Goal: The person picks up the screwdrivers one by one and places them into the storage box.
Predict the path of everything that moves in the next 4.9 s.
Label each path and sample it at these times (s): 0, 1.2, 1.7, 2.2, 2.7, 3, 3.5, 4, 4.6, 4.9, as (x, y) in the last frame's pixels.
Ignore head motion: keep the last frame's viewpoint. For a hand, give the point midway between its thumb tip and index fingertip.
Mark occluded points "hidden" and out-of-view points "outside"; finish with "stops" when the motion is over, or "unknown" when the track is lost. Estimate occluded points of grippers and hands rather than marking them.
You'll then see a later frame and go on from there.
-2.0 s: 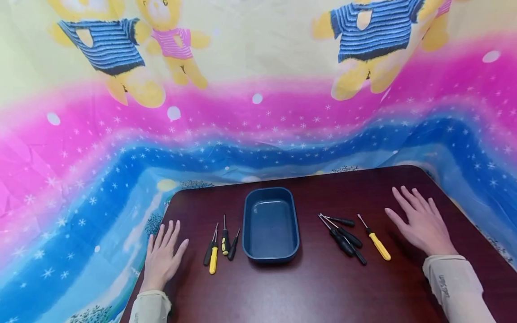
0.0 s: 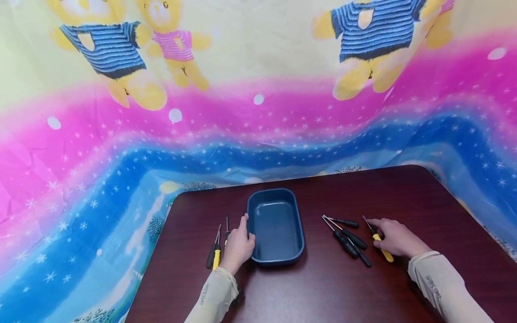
yellow-handled screwdriver: (380, 241) (338, 215) (313, 209) (289, 203) (272, 203) (266, 206) (262, 213) (261, 216) (260, 219) (260, 221)
right hand: (374, 232) (335, 206) (312, 199) (289, 195) (273, 196) (266, 198) (262, 206) (261, 210) (261, 213) (260, 216)

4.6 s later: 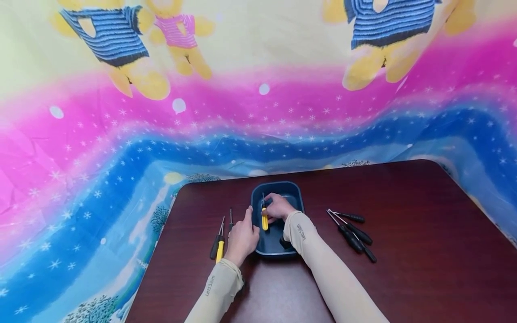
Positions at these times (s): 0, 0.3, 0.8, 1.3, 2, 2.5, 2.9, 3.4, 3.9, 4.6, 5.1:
black-handled screwdriver: (354, 230) (354, 230) (354, 230) (354, 230) (354, 230) (354, 230) (354, 230) (354, 230) (349, 225) (348, 219) (342, 207)
right hand: (265, 207) (264, 209) (263, 211) (263, 210) (263, 202) (299, 193) (337, 208) (355, 226) (355, 227) (353, 223) (347, 211)

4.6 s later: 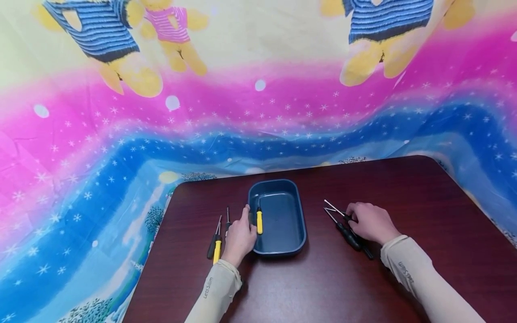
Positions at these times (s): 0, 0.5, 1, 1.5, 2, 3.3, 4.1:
black-handled screwdriver: (347, 217) (340, 206) (334, 202) (325, 199) (312, 199) (273, 196) (264, 204)
right hand: (351, 221) (345, 209) (337, 202) (327, 198) (313, 198) (276, 193) (266, 200)

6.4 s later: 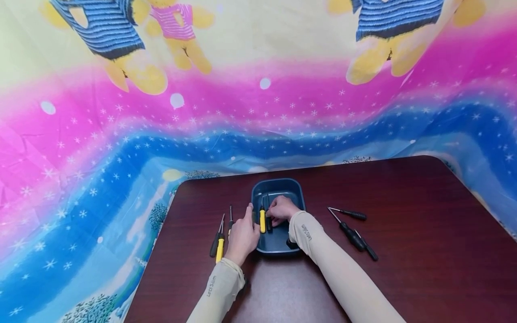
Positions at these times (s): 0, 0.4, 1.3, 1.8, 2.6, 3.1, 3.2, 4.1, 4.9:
short black-handled screwdriver: (354, 214) (354, 214) (354, 214) (354, 214) (354, 214) (354, 214) (354, 214) (351, 214) (344, 206)
right hand: (269, 214) (269, 215) (269, 215) (268, 208) (317, 185) (352, 202) (351, 206) (353, 217) (349, 210)

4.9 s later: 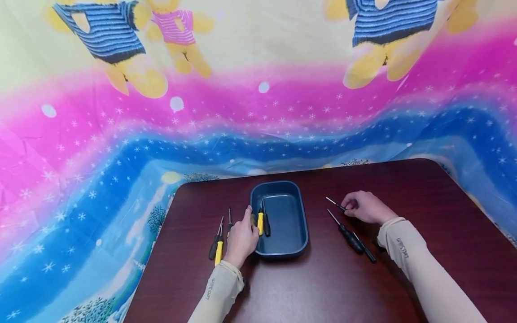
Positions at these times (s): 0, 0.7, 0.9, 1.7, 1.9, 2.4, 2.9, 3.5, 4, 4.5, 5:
short black-handled screwdriver: (342, 208) (336, 199) (335, 199) (325, 200) (321, 199) (306, 198) (291, 195) (275, 195) (268, 199) (268, 202) (271, 206)
right hand: (347, 211) (340, 202) (338, 200) (328, 197) (324, 196) (309, 195) (294, 192) (277, 192) (269, 195) (268, 199) (272, 203)

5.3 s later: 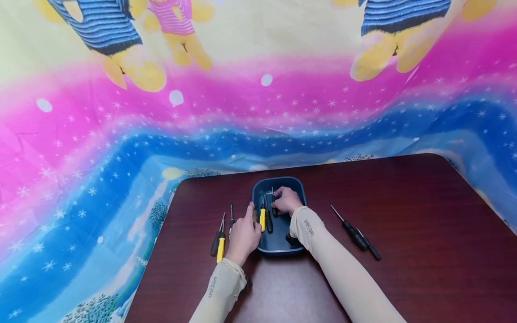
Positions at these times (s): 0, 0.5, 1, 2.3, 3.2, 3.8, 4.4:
right hand: (275, 201) (275, 202) (273, 205) (273, 203) (278, 185) (319, 185) (347, 216)

